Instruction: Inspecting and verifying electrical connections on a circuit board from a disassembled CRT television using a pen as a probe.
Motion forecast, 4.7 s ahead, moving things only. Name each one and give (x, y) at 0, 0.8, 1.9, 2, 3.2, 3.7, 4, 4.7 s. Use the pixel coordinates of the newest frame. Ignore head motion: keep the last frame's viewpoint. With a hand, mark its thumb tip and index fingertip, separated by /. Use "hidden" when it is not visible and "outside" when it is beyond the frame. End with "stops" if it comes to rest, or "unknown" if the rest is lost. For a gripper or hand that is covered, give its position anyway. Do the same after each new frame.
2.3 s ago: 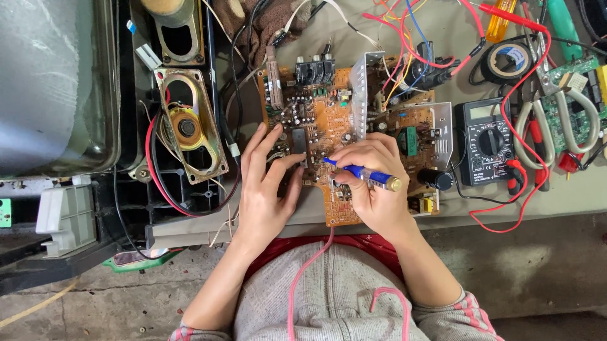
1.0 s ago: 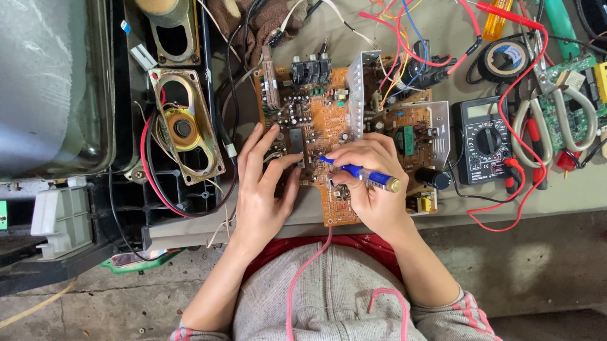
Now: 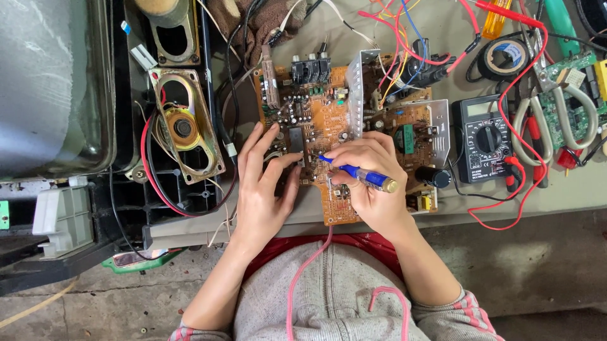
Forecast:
blue pen-style tester screwdriver: (357, 172) (359, 172) (341, 250) (340, 244) (366, 246) (366, 247) (366, 247) (380, 248)
left hand: (297, 165)/(300, 154) (308, 171)/(307, 150) (294, 205)/(291, 192) (296, 194)/(296, 184) (317, 184)/(311, 169) (312, 185)/(308, 177) (312, 186)/(309, 179) (317, 181)/(311, 176)
right hand: (327, 176)/(333, 163) (328, 171)/(335, 164) (323, 235)/(325, 233) (324, 232)/(324, 230) (346, 245)/(353, 236) (345, 242)/(354, 234) (346, 240)/(354, 233) (365, 239)/(366, 233)

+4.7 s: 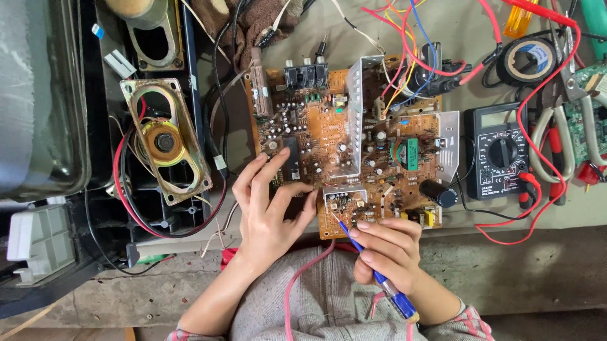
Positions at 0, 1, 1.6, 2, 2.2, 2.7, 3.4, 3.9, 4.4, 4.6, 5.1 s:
blue pen-style tester screwdriver: (376, 271) (385, 216) (350, 199) (349, 195) (347, 194) (336, 197) (333, 212) (353, 207) (345, 219) (348, 216) (341, 204)
left hand: (312, 192)/(305, 189) (274, 210)/(271, 194) (270, 206)/(263, 190) (273, 203)/(262, 188) (273, 203)/(263, 188) (271, 202)/(262, 189) (252, 209)/(250, 197) (270, 205)/(258, 192) (272, 201)/(261, 188) stops
right hand: (360, 259)/(362, 253) (355, 215)/(379, 204) (326, 199)/(350, 189) (326, 191)/(349, 184) (324, 191)/(347, 183) (310, 195)/(329, 185) (307, 202)/(316, 197) (338, 213)/(351, 197) (328, 215)/(351, 204) (332, 204)/(352, 203) (322, 195)/(340, 193)

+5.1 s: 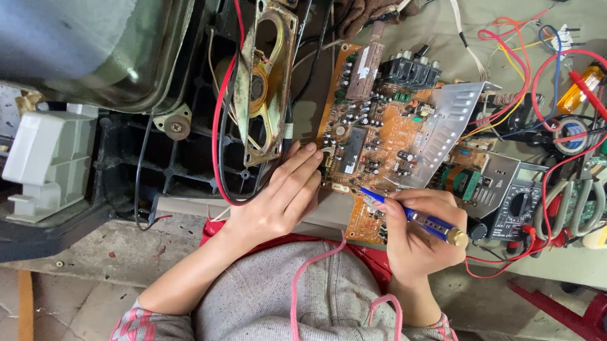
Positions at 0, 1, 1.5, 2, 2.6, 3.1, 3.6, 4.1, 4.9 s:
blue pen-style tester screwdriver: (411, 214) (408, 219) (395, 212) (392, 204) (391, 210) (387, 210) (382, 209) (402, 209) (384, 212)
left hand: (317, 182)/(318, 168) (314, 185)/(317, 162) (309, 183)/(314, 161) (308, 179)/(316, 161) (313, 179)/(314, 166) (311, 182)/(312, 165) (308, 179)/(315, 163) (309, 196)/(317, 177) (309, 190)/(316, 174)
right hand: (384, 198)/(416, 202) (383, 197)/(408, 208) (370, 193)/(396, 202) (363, 187)/(388, 190) (369, 200)/(394, 196) (360, 200)/(394, 199) (347, 197)/(373, 193) (386, 211)/(387, 199) (363, 204)/(368, 200)

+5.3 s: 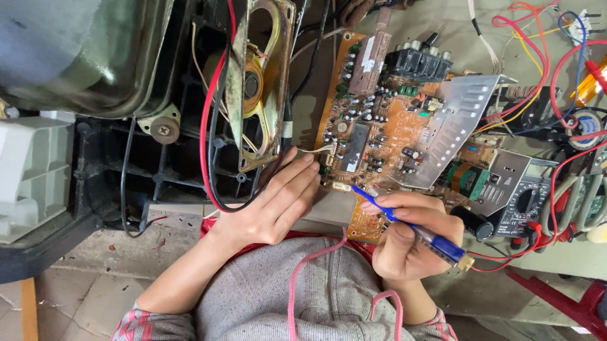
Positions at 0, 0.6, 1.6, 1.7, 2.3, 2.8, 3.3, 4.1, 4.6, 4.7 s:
blue pen-style tester screwdriver: (410, 226) (401, 211) (410, 212) (406, 214) (401, 217) (406, 218) (402, 219) (404, 219) (397, 220) (398, 221)
left hand: (311, 190)/(320, 172) (319, 184)/(323, 171) (326, 187)/(331, 174) (325, 187)/(331, 173) (325, 186)/(328, 174) (323, 186)/(327, 174) (322, 185)/(327, 174) (322, 184)/(326, 172) (327, 189)/(332, 172) (328, 193)/(334, 173)
right hand: (396, 224)/(402, 213) (384, 209)/(396, 197) (385, 210)/(399, 199) (381, 210)/(397, 200) (367, 213)/(392, 202) (380, 210)/(394, 205) (381, 216)/(398, 205) (386, 221)/(402, 207) (368, 211)/(387, 206) (372, 210)/(383, 209)

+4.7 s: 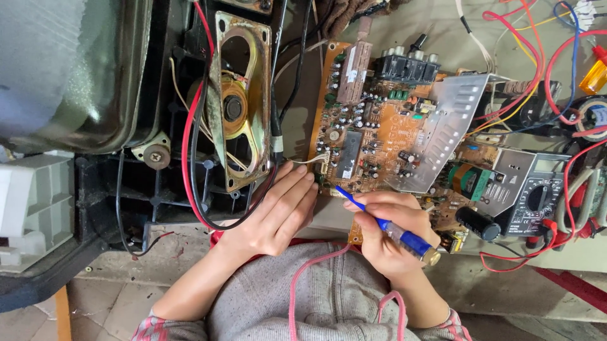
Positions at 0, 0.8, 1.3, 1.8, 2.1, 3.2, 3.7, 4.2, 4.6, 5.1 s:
blue pen-style tester screwdriver: (386, 226) (389, 220) (387, 218) (387, 218) (387, 220) (387, 216) (389, 219) (387, 214) (391, 221) (389, 216)
right hand: (360, 216)/(371, 215) (364, 222)/(375, 210) (361, 212)/(376, 205) (362, 218)/(375, 207) (358, 211)/(374, 205) (356, 207)/(376, 200) (367, 217)/(378, 206) (359, 210)/(376, 201) (369, 218)/(381, 207) (362, 208)/(377, 202)

